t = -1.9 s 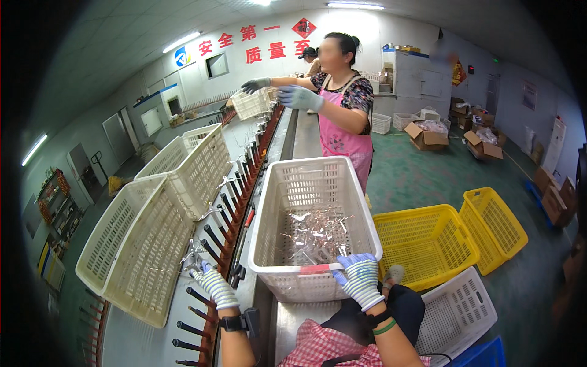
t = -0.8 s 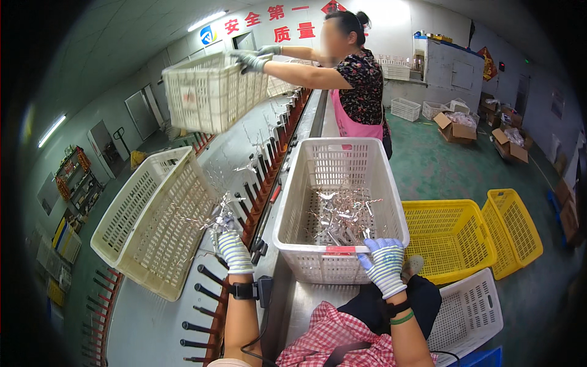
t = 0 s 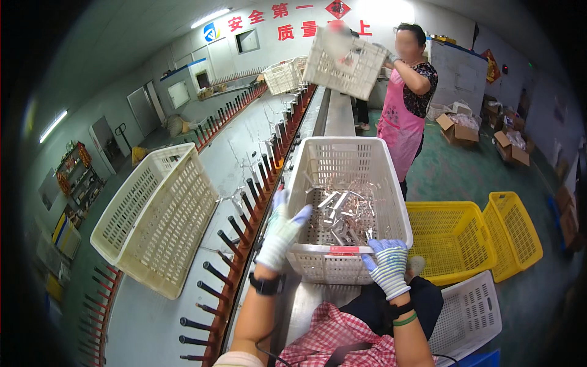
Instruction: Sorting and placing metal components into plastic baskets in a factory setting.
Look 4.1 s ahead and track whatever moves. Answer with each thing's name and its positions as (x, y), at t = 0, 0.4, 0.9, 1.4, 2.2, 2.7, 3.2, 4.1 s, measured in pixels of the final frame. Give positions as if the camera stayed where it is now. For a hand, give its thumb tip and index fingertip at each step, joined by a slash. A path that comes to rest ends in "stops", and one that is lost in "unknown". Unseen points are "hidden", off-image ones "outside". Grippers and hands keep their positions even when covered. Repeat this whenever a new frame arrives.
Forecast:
white plastic basket with red tape: (347, 209) (337, 209) (336, 209) (344, 208) (337, 209) (337, 209) (333, 211) (333, 210)
bunch of shiny metal components: hidden (210, 229) (229, 232) (209, 249) (211, 251) (194, 277) (321, 217) hidden
left hand: (299, 212)/(284, 192) (222, 228)/(211, 224) (237, 231)/(226, 228) (215, 237)/(202, 235) (231, 250)/(217, 243) (206, 280)/(194, 266) (315, 245)/(296, 224) (201, 271)/(199, 264)

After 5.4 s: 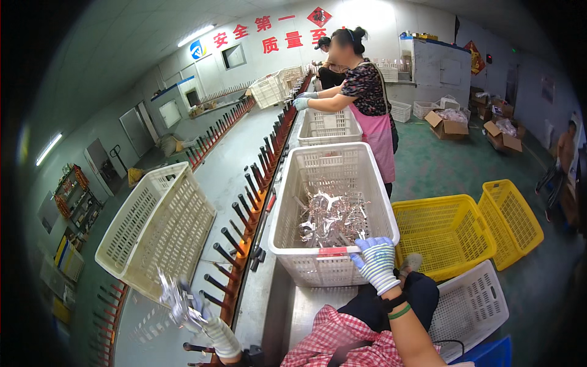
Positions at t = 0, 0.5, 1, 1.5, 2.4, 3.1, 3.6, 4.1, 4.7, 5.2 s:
white plastic basket with red tape: (332, 213) (338, 210) (337, 208) (328, 208) (336, 207) (432, 181) stops
white plastic basket with label: (329, 127) (329, 127) (329, 127) (329, 127) (329, 127) (329, 127) (329, 127) (322, 142) (327, 191) (331, 218)
left hand: (201, 300)/(184, 284) (311, 227)/(301, 208) (299, 250)/(299, 248) (298, 250)/(298, 248) (282, 256)/(267, 245) (319, 254)/(310, 249) (324, 271)/(314, 261) (327, 270)/(319, 261) (316, 276)/(312, 273) (314, 265)/(317, 262)
right hand: (356, 256)/(361, 243) (356, 257)/(360, 245) (355, 257)/(361, 243) (355, 256)/(360, 243) (361, 259)/(369, 244) (368, 259)/(379, 242) (351, 172)/(359, 165) (333, 164)/(336, 145) (325, 238)/(337, 233) (321, 271)/(330, 265)

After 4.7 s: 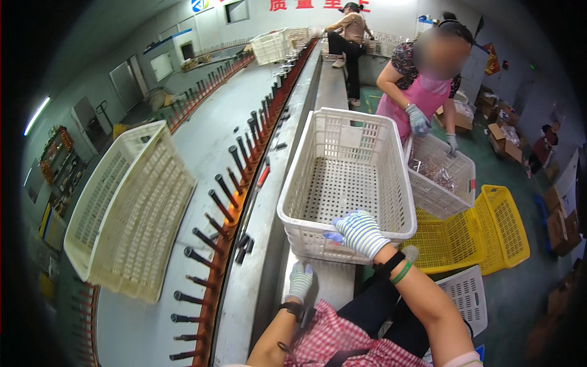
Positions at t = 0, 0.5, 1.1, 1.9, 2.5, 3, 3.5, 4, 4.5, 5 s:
white plastic basket with label: (347, 183) (361, 241) (367, 231) (356, 220) (362, 218) (356, 214) (350, 214) stops
bunch of shiny metal components: hidden hidden hidden hidden hidden hidden hidden (198, 228) (206, 237) (192, 242)
left hand: (309, 267)/(305, 262) (321, 280)/(325, 275) (363, 197)/(357, 192) (360, 249)/(363, 245) (352, 245)/(359, 242) (343, 249)/(349, 248) (251, 224)/(241, 207) (205, 214)/(191, 208) (212, 220)/(206, 215) (200, 218)/(194, 209)
right hand: (330, 235)/(344, 228) (324, 278)/(334, 269) (310, 319)/(306, 307) (298, 331)/(293, 330) (308, 332)/(299, 326) (328, 300)/(320, 303) (325, 301)/(312, 306) (326, 300)/(314, 305) stops

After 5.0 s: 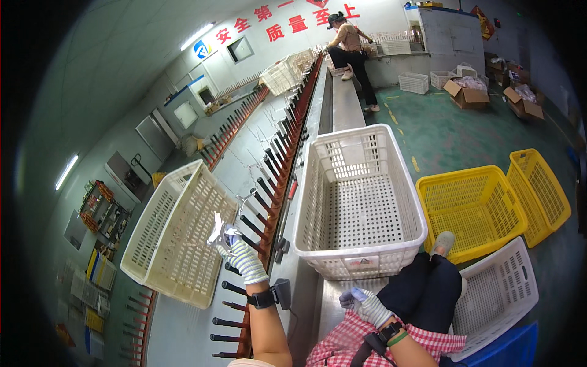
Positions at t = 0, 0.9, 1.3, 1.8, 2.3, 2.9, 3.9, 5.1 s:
bunch of shiny metal components: (220, 233) (221, 248) (218, 238) (376, 229) (376, 229) (376, 229) (376, 229) hidden
bunch of shiny metal components: hidden hidden hidden hidden (209, 252) (216, 248) (230, 237) hidden
left hand: (231, 226)/(226, 221) (226, 243)/(222, 234) (214, 234)/(216, 225) (312, 230)/(307, 218) (214, 247)/(214, 245) (227, 243)/(219, 238) (233, 236)/(233, 229) (225, 242)/(222, 239)

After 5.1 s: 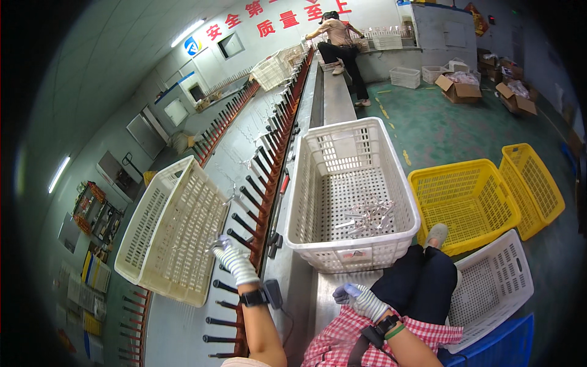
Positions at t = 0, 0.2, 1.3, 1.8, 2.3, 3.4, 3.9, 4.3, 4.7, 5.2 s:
bunch of shiny metal components: (216, 246) (218, 236) (227, 240) (224, 231) (240, 203) hidden hidden hidden hidden hidden
bunch of shiny metal components: hidden hidden hidden hidden hidden (235, 220) (223, 225) (237, 224) (222, 229) (235, 220)
left hand: (222, 236)/(219, 233) (225, 233)/(223, 224) (245, 239)/(233, 235) (232, 231)/(227, 224) (250, 211)/(248, 202) (239, 215)/(235, 210) (229, 224)/(227, 220) (245, 222)/(239, 219) (230, 226)/(230, 223) (243, 217)/(239, 214)

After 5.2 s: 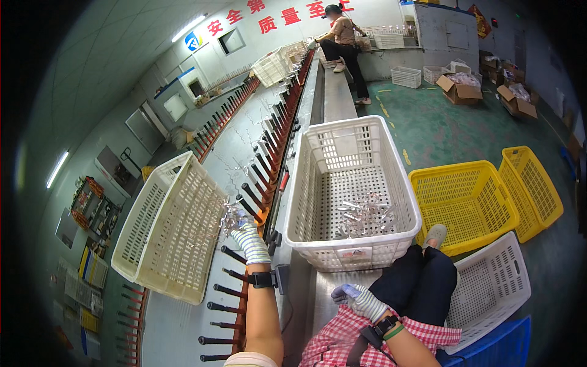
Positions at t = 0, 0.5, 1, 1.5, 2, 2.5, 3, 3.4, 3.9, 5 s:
bunch of shiny metal components: (233, 218) (218, 247) (309, 197) hidden hidden hidden hidden hidden hidden hidden
bunch of shiny metal components: hidden hidden hidden (220, 261) (212, 274) (201, 289) (211, 270) (221, 256) (301, 194) hidden
left hand: (241, 215)/(237, 212) (224, 244)/(217, 234) (320, 220)/(303, 204) (229, 259)/(224, 256) (218, 274)/(206, 264) (213, 286)/(204, 279) (220, 268)/(208, 259) (223, 253)/(218, 247) (318, 210)/(312, 202) (222, 243)/(217, 236)

